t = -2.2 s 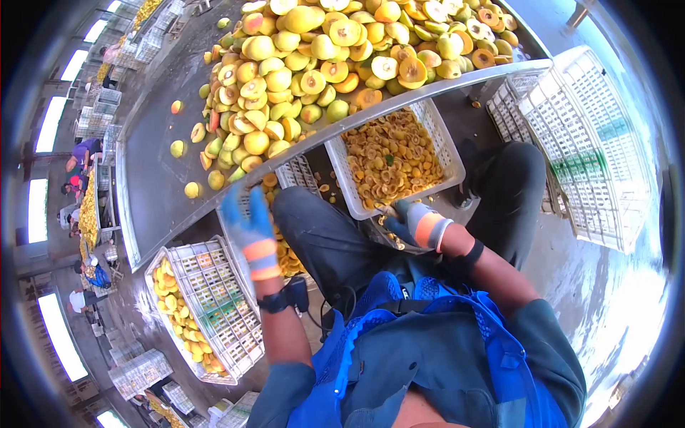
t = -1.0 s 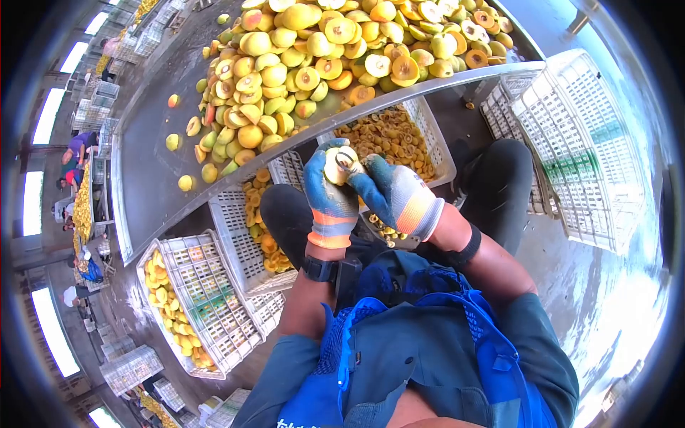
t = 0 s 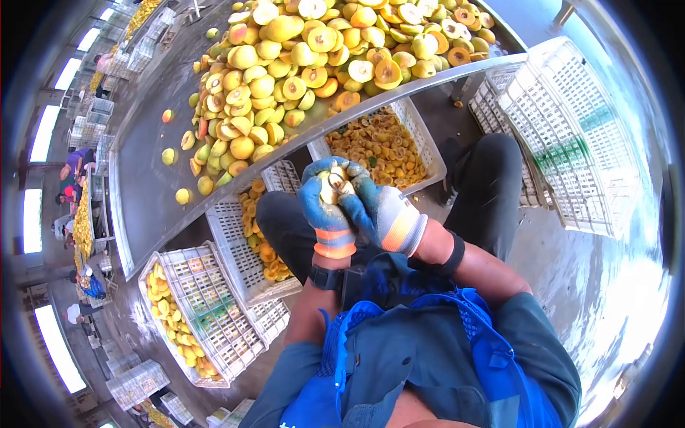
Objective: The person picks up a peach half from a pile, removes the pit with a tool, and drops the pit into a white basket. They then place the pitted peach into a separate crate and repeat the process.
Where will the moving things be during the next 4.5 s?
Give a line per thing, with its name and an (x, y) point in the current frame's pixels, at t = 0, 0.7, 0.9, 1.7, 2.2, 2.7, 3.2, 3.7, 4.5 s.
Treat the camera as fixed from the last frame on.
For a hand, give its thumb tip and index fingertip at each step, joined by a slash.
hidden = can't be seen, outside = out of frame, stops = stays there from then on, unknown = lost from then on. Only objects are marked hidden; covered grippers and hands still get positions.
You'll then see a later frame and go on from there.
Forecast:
metal pitting tool: (342, 184) (361, 183) (354, 189) (355, 186) (351, 189) (352, 200) (349, 207) (348, 207) (371, 204)
greenish peach half: (332, 185) (336, 193) (342, 200) (335, 188) (341, 190) (342, 194) (342, 197) (345, 196) hidden
left hand: (310, 176)/(334, 164) (327, 184)/(333, 160) (343, 186)/(344, 173) (315, 173)/(329, 164) (318, 177)/(336, 173) (329, 171)/(340, 175) (315, 174)/(338, 179) (315, 173)/(342, 182) (231, 189)/(219, 187)
right hand: (346, 200)/(350, 172) (357, 197)/(350, 176) (355, 201)/(353, 187) (360, 201)/(369, 198) (354, 202)/(350, 198) (356, 209)/(349, 199) (353, 214)/(352, 224) (352, 208)/(356, 230) (370, 217)/(377, 200)

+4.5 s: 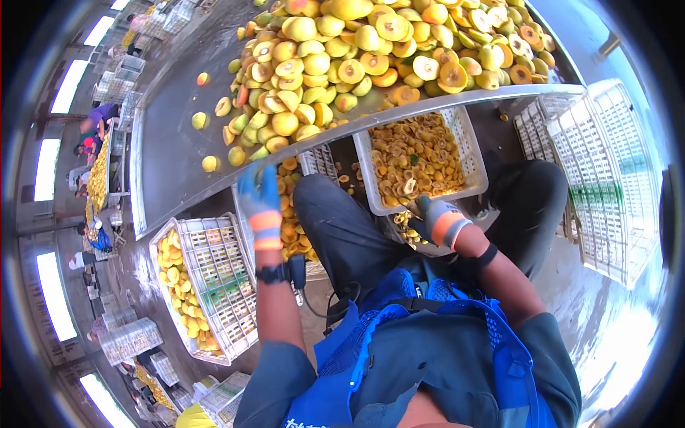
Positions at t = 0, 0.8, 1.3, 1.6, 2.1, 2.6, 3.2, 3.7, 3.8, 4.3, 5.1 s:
metal pitting tool: (413, 207) (394, 174) (394, 180) (404, 180) (409, 184) (402, 189) (395, 204) (427, 215) (411, 203) (421, 195) (408, 173)
orange-fleshed peach half: hidden (301, 138) (368, 181) (384, 191) (387, 183) (388, 189) (388, 190) (364, 185) (304, 191) hidden hidden
left hand: (270, 167)/(257, 162) (316, 133)/(303, 122) (373, 174)/(367, 161) (376, 178)/(388, 163) (365, 172)/(385, 160) (368, 175)/(386, 168) (350, 173)/(383, 175) (367, 175)/(364, 167) (303, 180)/(298, 176) (343, 112)/(324, 109) (337, 116)/(327, 105)
right hand: (411, 220)/(419, 203) (395, 189)/(398, 184) (391, 194)/(394, 187) (396, 199)/(399, 179) (413, 202)/(409, 190) (406, 202)/(399, 191) (401, 211)/(399, 221) (426, 199)/(421, 229) (420, 206)/(422, 218) (420, 209)/(428, 203) (409, 187)/(408, 186)

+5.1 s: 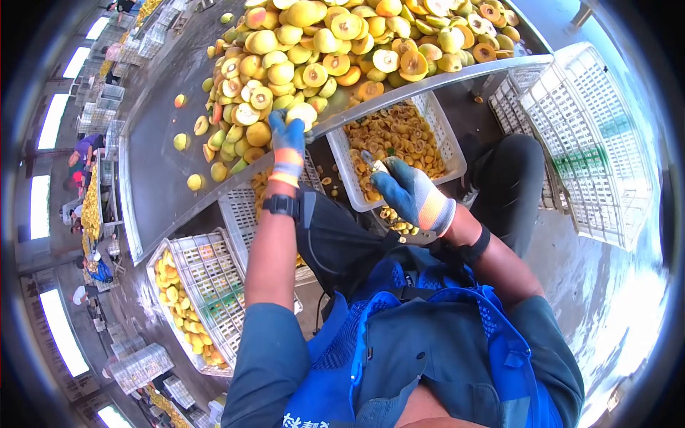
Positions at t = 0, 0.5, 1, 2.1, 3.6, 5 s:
metal pitting tool: (374, 164) (366, 165) (368, 176) (365, 188) (369, 191) (370, 202)
pale yellow peach half: (301, 116) (343, 162) (360, 175) (356, 185) (359, 189) (365, 191)
left hand: (303, 120)/(294, 110) (325, 161)/(342, 147) (343, 168)/(356, 161) (338, 167)/(351, 169) (337, 176)/(355, 170) (333, 173)/(363, 179)
right hand: (376, 177)/(377, 177) (368, 178)/(371, 173) (369, 188)/(367, 174) (369, 201)/(373, 184) (372, 205)/(375, 195) (372, 206)/(383, 232)

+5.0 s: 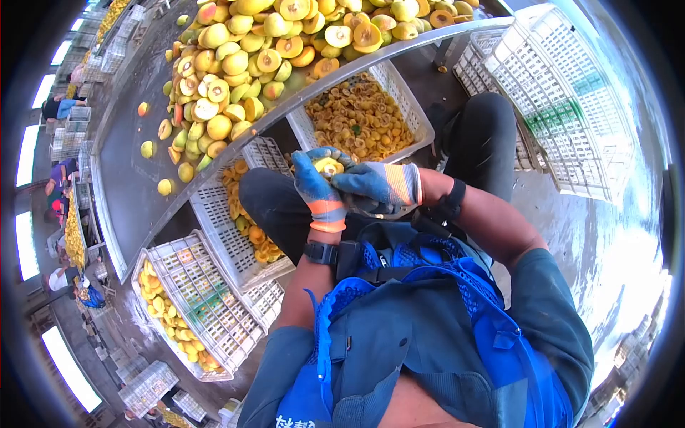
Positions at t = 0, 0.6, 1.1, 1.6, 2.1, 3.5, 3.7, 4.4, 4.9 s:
metal pitting tool: (333, 175) (348, 170) (361, 163) (356, 143) (344, 111) (335, 160) (335, 161) (333, 168) (334, 179)
yellow peach half: hidden hidden hidden (251, 102) (320, 132) (321, 153) (323, 155) (328, 162) (334, 168)
left hand: (292, 152)/(323, 154) (213, 193)/(205, 194) (262, 110)/(246, 102) (254, 112)/(251, 96) (303, 135)/(300, 115) (290, 144)/(312, 138) (294, 146)/(316, 141) (330, 154)/(329, 149) (321, 146)/(337, 150)
right hand: (335, 180)/(350, 206) (347, 186)/(353, 181) (357, 172)/(366, 157) (353, 158)/(360, 155) (332, 139)/(330, 127) (334, 171)/(326, 171) (337, 170)/(329, 170) (337, 174)/(341, 184) (339, 184)/(347, 201)

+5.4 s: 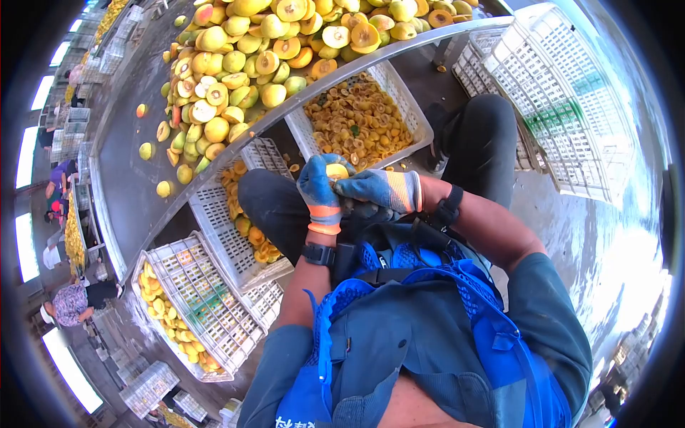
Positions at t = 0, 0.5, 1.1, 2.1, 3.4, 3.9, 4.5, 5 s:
metal pitting tool: (336, 184) (342, 186) (312, 191) (362, 157) (331, 154) (329, 161) (331, 168) (328, 173)
yellow peach half: (336, 172) (344, 172) (295, 182) hidden hidden hidden hidden hidden
yellow peach half: hidden hidden hidden hidden (316, 154) (318, 158) (319, 166) (316, 168)
left hand: (314, 156)/(333, 160) (321, 156)/(345, 163) (258, 171)/(283, 167) (286, 95)/(270, 85) (298, 157)/(307, 135) (290, 152)/(310, 140) (294, 157)/(311, 147) (295, 161)/(307, 150)
right hand: (339, 184)/(354, 207) (345, 184)/(355, 207) (324, 200)/(332, 223) (357, 170)/(365, 162) (332, 168)/(340, 165) (333, 176)/(330, 145) (335, 182)/(337, 154) (330, 190)/(332, 160)

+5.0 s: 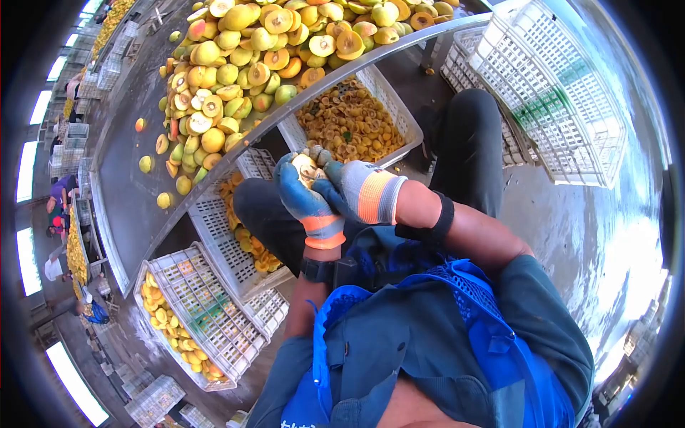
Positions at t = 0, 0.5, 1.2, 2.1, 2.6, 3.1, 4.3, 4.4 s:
metal pitting tool: (317, 173) (318, 170) (318, 170) (309, 173) (313, 183) (318, 187) (334, 168) (328, 163)
yellow peach half: (306, 170) (304, 169) (305, 166) (302, 168) (314, 174) (322, 175) hidden hidden
yellow peach half: hidden hidden hidden hidden hidden hidden (224, 127) (212, 133)
left hand: (285, 163)/(297, 153) (280, 161)/(296, 149) (283, 164)/(294, 148) (279, 161)/(298, 151) (283, 166)/(310, 160) (293, 158)/(323, 160) (228, 128)/(220, 128) (201, 133)/(207, 128)
right hand: (319, 188)/(321, 161) (320, 184)/(323, 169) (315, 178)/(317, 179) (308, 179)/(309, 189) (316, 185)/(328, 206) (327, 185)/(338, 209) (332, 177)/(342, 175) (326, 173)/(333, 174)

